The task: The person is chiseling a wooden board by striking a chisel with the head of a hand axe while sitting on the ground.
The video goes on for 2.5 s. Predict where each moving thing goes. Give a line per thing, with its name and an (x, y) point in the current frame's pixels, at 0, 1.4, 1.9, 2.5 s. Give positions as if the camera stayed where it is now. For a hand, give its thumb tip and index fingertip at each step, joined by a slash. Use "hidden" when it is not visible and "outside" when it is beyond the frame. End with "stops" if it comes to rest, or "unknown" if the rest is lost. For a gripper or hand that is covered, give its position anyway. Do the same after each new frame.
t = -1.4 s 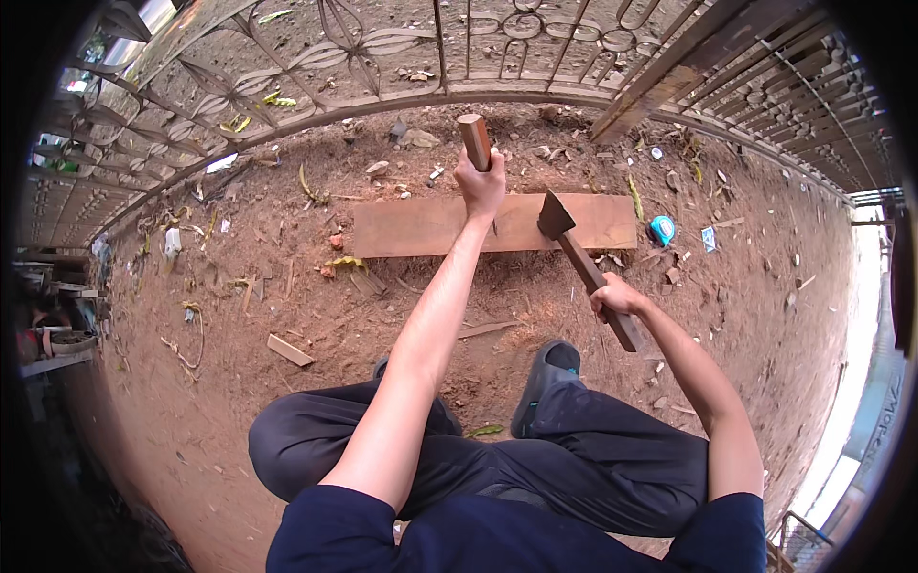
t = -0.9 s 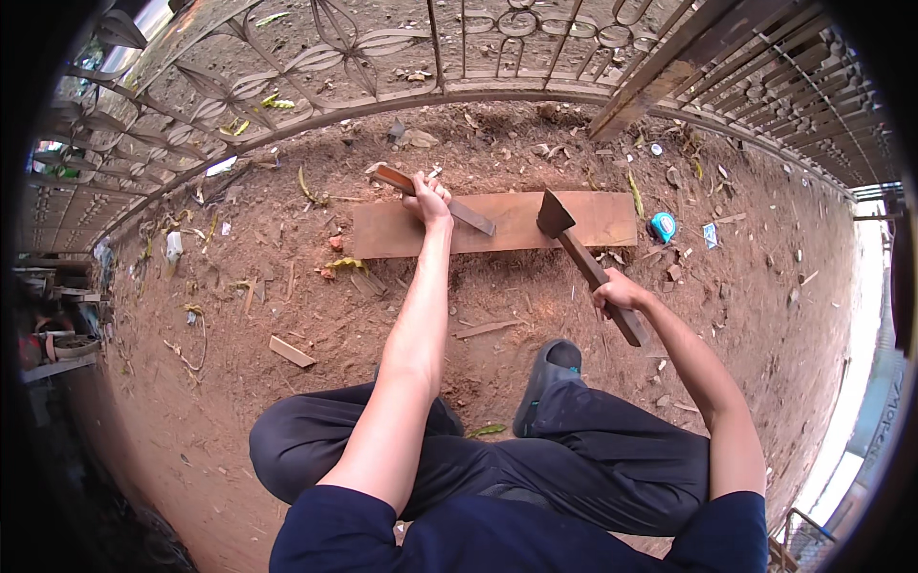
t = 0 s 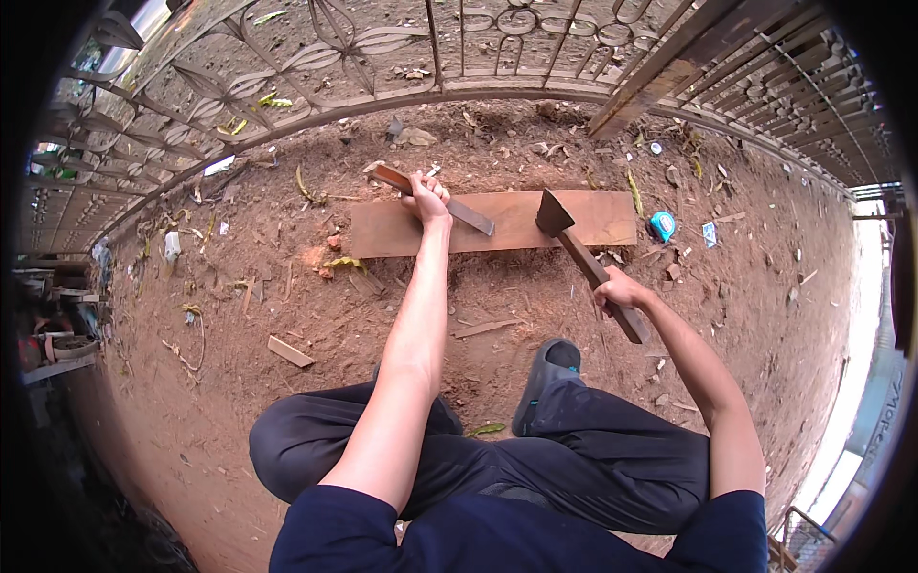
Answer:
wooden-handled chisel: (432, 199) (492, 161) (502, 165) (490, 152)
hand axe with wooden handle: (588, 264) (602, 156) (573, 195) (579, 251)
left hand: (415, 170)/(424, 183) (510, 157)/(502, 157) (520, 163)/(511, 154) (505, 139)/(500, 142)
right hand: (598, 298)/(600, 296) (605, 205)/(604, 199) (570, 237)/(573, 232) (586, 287)/(582, 279)

